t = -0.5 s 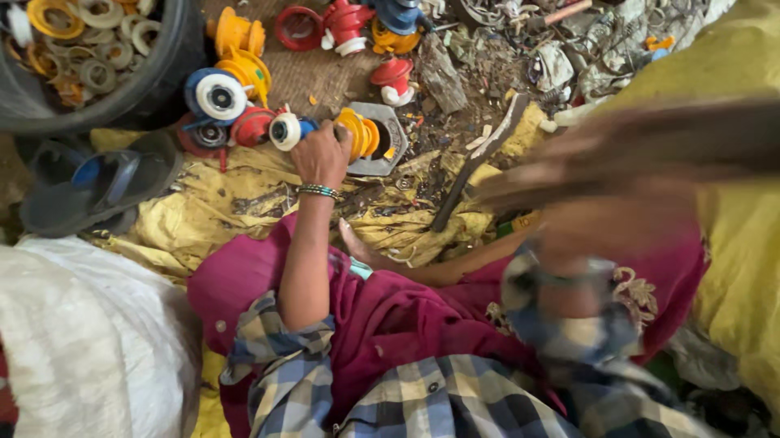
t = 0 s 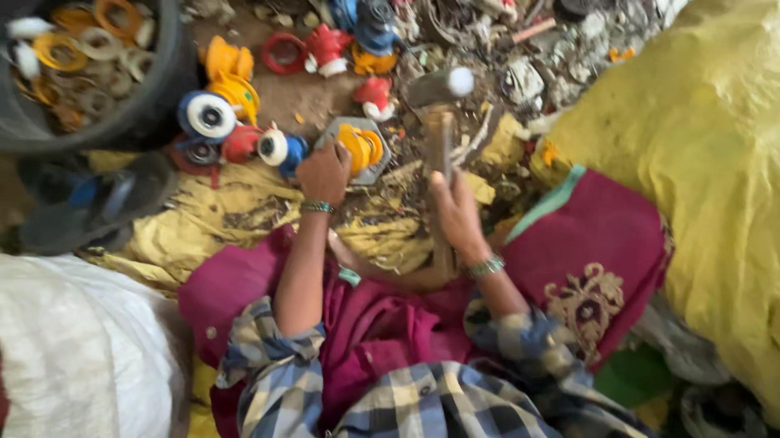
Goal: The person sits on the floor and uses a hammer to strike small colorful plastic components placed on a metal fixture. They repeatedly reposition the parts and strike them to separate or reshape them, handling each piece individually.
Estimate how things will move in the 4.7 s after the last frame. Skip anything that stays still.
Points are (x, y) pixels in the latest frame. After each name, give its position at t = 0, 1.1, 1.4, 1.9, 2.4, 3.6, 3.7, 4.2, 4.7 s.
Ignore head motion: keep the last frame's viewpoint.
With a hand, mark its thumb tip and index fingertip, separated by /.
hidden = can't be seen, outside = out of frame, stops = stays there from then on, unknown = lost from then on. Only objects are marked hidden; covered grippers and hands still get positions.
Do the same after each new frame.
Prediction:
wooden-handled hammer: (439, 152) (433, 192) (432, 192) (465, 142) (420, 176) (430, 177) (430, 187) (423, 206) (422, 207)
yellow plastic spool-shaped part: (358, 146) (357, 141) (356, 144) (359, 147) (354, 134) (343, 101) (343, 101) (342, 103) (344, 150)
left hand: (340, 141)/(332, 148) (342, 135)/(331, 146) (345, 140)/(331, 143) (340, 139)/(333, 145) (340, 139)/(332, 154) (332, 148)/(317, 142) (339, 147)/(321, 132) (358, 116)/(337, 78) (324, 127)/(315, 130)
right hand: (440, 174)/(438, 169) (432, 189)/(422, 205) (429, 185)/(419, 202) (463, 181)/(454, 175) (415, 191)/(426, 192) (430, 189)/(429, 192) (430, 194)/(424, 205) (423, 200)/(413, 212) (424, 197)/(413, 212)

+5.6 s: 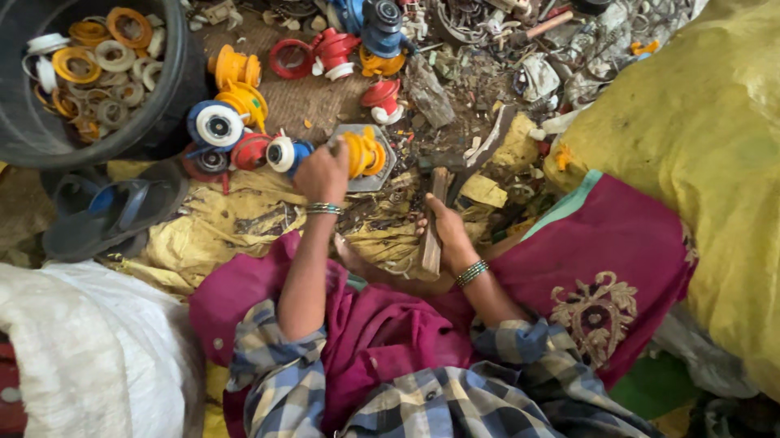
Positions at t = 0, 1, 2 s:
wooden-handled hammer: (436, 203) (419, 170) (433, 173)
yellow plastic spool-shaped part: (362, 152) (366, 137) (379, 136)
left hand: (341, 137)/(332, 157) (355, 116)/(346, 131) (359, 116)/(357, 135)
right hand: (430, 195)/(426, 208) (422, 196)/(442, 181) (423, 183)/(430, 178)

